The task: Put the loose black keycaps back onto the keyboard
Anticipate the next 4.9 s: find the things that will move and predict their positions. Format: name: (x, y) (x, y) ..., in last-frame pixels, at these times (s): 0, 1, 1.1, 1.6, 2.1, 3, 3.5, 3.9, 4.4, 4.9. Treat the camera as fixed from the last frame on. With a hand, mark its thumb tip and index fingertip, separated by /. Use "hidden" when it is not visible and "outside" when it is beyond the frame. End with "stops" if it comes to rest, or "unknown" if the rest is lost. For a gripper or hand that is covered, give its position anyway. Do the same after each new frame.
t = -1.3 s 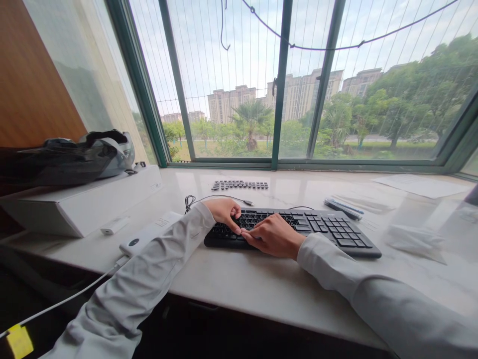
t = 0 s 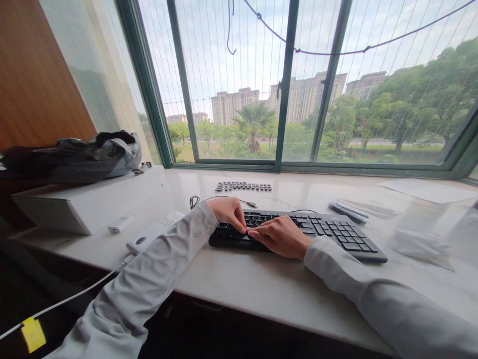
black keycap: hidden hidden hidden hidden hidden hidden (231, 192) (243, 191) (246, 211) (244, 230)
left hand: (246, 233)/(246, 228) (246, 235)/(244, 229) (246, 235)/(244, 229) (245, 227)/(244, 223) (226, 198)/(222, 198) (235, 189)/(229, 188) (235, 190)/(231, 188) (244, 194)/(239, 190) (246, 214)/(247, 209) (242, 229)/(243, 226)
right hand: (253, 234)/(257, 240) (250, 229)/(264, 241) (251, 228)/(263, 241) (252, 230)/(266, 241) (252, 236)/(246, 234) (258, 231)/(254, 227) (258, 232)/(257, 231) (258, 233)/(253, 229) (254, 236)/(248, 230) (254, 238)/(247, 233)

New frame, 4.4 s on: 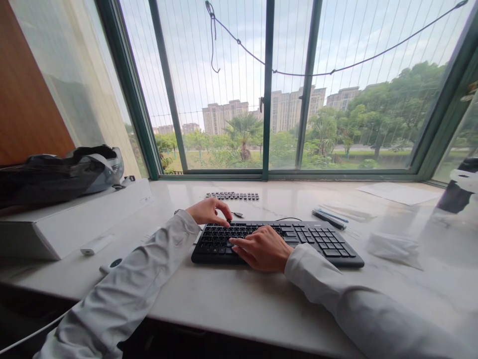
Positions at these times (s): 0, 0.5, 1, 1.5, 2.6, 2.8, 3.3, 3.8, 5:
black keycap: (229, 223) (227, 243) (222, 245) (222, 245) (221, 248) (221, 249) (219, 250) (214, 253) (214, 253)
left hand: (231, 227)/(232, 221) (226, 242)/(228, 238) (223, 243)/(224, 239) (225, 243)/(227, 242) (226, 246)/(223, 240) (225, 248)/(222, 240) (226, 238)/(222, 233) (206, 210)/(203, 208) (214, 201)/(217, 198)
right hand: (238, 249)/(232, 243) (237, 252)/(232, 246) (237, 252)/(232, 248) (238, 252)/(232, 248) (237, 255)/(227, 247) (236, 251)/(227, 247) (235, 250)/(230, 246) (230, 256)/(224, 244) (239, 247)/(234, 243)

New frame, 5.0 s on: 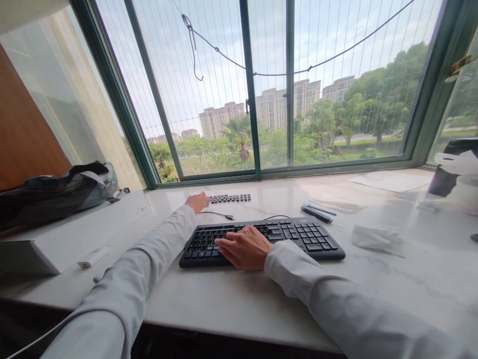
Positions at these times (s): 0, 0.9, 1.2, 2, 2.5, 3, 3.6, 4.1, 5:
black keycap: hidden (208, 200) (214, 211) (205, 248) stops
left hand: (207, 205)/(210, 202) (210, 202)/(210, 200) (213, 213)/(215, 210) (202, 249)/(209, 243) (202, 250)/(207, 242) (204, 249)/(209, 244) (204, 251)/(207, 243) (203, 252)/(205, 234) (205, 252)/(204, 232)
right hand: (222, 249)/(219, 245) (222, 249)/(219, 245) (222, 249)/(217, 244) (217, 256)/(213, 250) (217, 256)/(213, 251) (216, 257)/(212, 252) (213, 261)/(205, 248) (209, 259)/(208, 251) (208, 262)/(205, 251)

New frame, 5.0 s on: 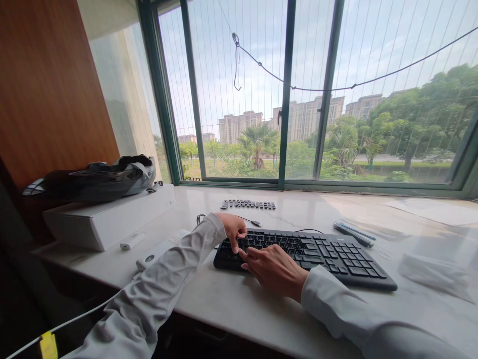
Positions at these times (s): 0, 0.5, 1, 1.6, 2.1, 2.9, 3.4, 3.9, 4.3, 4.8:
black keycap: hidden hidden hidden hidden (221, 208) (226, 240) (223, 249) stops
left hand: (236, 255)/(236, 235) (236, 255)/(234, 235) (220, 210)/(220, 210) (222, 208)/(220, 203) (223, 210)/(222, 203) (224, 242)/(229, 239) (223, 249)/(229, 245) (222, 252)/(228, 246) (223, 253)/(227, 246) (226, 251)/(225, 241)

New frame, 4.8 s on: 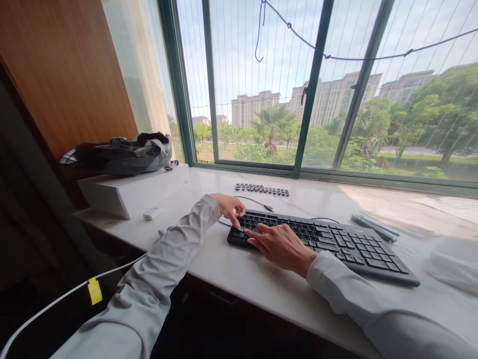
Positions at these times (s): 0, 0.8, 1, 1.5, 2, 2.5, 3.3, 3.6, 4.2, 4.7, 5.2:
left hand: (240, 230)/(239, 221) (239, 231)/(238, 223) (238, 232)/(236, 221) (238, 234)/(236, 221) (245, 216)/(238, 210) (248, 206)/(242, 203) (233, 200)/(232, 199) stops

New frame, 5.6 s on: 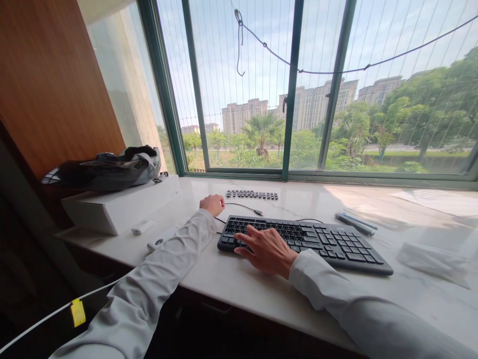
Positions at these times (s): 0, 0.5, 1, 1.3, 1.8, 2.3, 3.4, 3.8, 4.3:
right hand: (237, 250)/(237, 239) (240, 245)/(239, 234) (256, 223)/(264, 226) (258, 222)/(267, 226) (260, 222)/(270, 227) (259, 224)/(269, 227) (284, 198)/(289, 199) (276, 198)/(278, 194) (280, 193)/(281, 193)

